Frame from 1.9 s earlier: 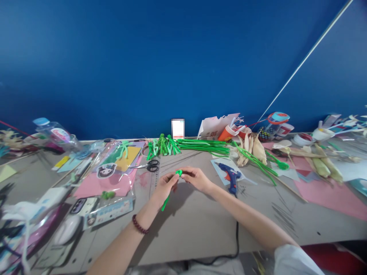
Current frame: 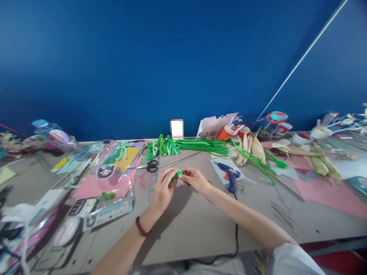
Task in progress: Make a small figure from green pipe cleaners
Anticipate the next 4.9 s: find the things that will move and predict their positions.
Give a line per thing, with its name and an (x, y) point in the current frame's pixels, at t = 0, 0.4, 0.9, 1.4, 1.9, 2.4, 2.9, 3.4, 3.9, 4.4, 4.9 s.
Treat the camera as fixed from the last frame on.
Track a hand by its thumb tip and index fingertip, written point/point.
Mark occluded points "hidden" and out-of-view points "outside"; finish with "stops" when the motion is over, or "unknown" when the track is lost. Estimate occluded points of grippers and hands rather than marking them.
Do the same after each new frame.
left hand: (175, 178)/(178, 171) (174, 176)/(175, 170) (177, 175)/(176, 171) (178, 175)/(180, 178) (180, 180)/(181, 174) (178, 175)/(177, 171) (180, 178)/(181, 174) (180, 177)/(181, 175) (181, 179)/(181, 182) (180, 176)/(181, 177) (178, 174)/(180, 178)

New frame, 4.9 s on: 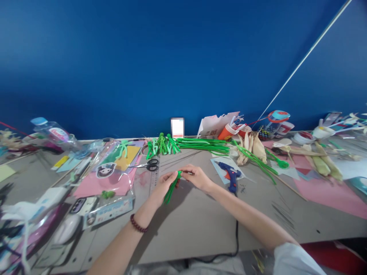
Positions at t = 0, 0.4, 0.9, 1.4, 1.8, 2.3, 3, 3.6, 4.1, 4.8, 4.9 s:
left hand: (178, 173)/(180, 177) (176, 172)/(179, 177) (177, 173)/(180, 179) (177, 181)/(179, 179) (175, 182)/(177, 177) (178, 176)/(177, 172) (180, 177)/(179, 170) (182, 178)/(181, 172) (179, 174)/(178, 172) stops
right hand: (180, 174)/(176, 173) (179, 180)/(174, 171) (178, 178)/(175, 174) (181, 180)/(174, 176) (180, 182)/(178, 177) (181, 177)/(178, 173) (182, 170)/(182, 172) (181, 173)/(183, 175) (183, 172)/(183, 174) (184, 174)/(180, 176) (184, 174)/(180, 176)

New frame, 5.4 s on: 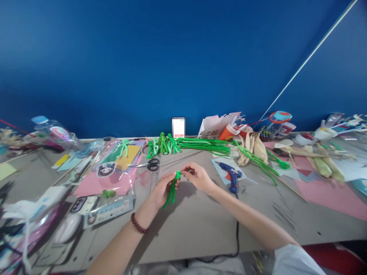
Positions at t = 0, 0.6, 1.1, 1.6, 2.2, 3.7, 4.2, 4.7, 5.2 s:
green pipe cleaner figure: (174, 184) (175, 185) (175, 185) (177, 184) (183, 184) (175, 187) (173, 185) (171, 184) (170, 185)
left hand: (177, 174)/(179, 177) (178, 176)/(181, 175) (176, 175)/(179, 175) (179, 178)/(180, 174) (185, 186)/(186, 182) (182, 177)/(179, 179) (178, 174)/(179, 172) (171, 171)/(172, 174) (170, 173)/(169, 175)
right hand: (183, 172)/(182, 172) (181, 176)/(177, 173) (187, 172)/(180, 161) (228, 172)/(230, 173) (189, 186)/(182, 182) (184, 178)/(180, 179) (187, 175)/(181, 167) (213, 169)/(215, 172) (231, 182)/(239, 194)

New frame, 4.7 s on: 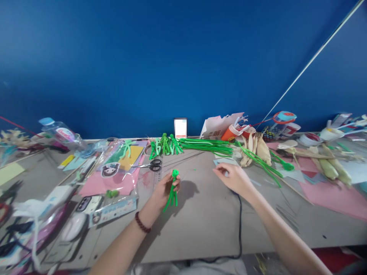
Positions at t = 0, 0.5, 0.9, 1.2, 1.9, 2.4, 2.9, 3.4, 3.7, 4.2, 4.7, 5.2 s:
blue hot glue gun: (235, 175) (235, 176) (240, 176) (243, 177) (208, 188) (207, 189) (208, 189) (208, 190) (208, 190) (210, 189) (208, 190) (213, 187)
right hand: (215, 170)/(217, 173) (233, 184)/(242, 195) (239, 184)/(239, 186) (240, 186)/(236, 182) (207, 205)/(205, 197) (206, 206)/(204, 198) (205, 205)/(207, 202) (206, 206)/(209, 206) (208, 207)/(210, 206) (208, 206)/(210, 206) (207, 207)/(207, 206) (211, 205)/(215, 205)

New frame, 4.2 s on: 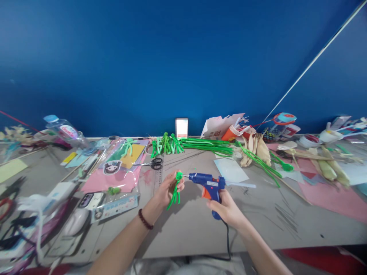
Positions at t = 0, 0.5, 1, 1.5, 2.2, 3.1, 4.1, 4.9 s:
blue hot glue gun: (211, 186) (209, 187) (214, 184) (211, 184) (211, 185) (209, 186) (210, 184) (244, 175)
right hand: (208, 203)/(211, 204) (208, 205)/(208, 203) (211, 202)/(216, 203) (208, 201)/(210, 200) (207, 201)/(211, 201) (207, 203)/(208, 202) (208, 201)/(210, 201) (243, 171)/(243, 186)

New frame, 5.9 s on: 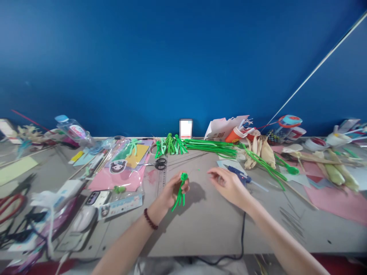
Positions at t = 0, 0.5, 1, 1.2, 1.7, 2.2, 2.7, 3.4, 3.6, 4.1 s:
green pipe cleaner figure: (182, 186) (181, 188) (185, 182) (188, 182) (191, 183) (190, 182) stops
right hand: (212, 178)/(208, 175) (186, 179)/(181, 174) (188, 174)/(186, 171) (188, 174)/(187, 172) (189, 175)/(187, 174) (190, 174)/(187, 173) (190, 174)/(188, 171) (189, 175)/(186, 175) (190, 173)/(188, 171) (190, 172)/(187, 170)

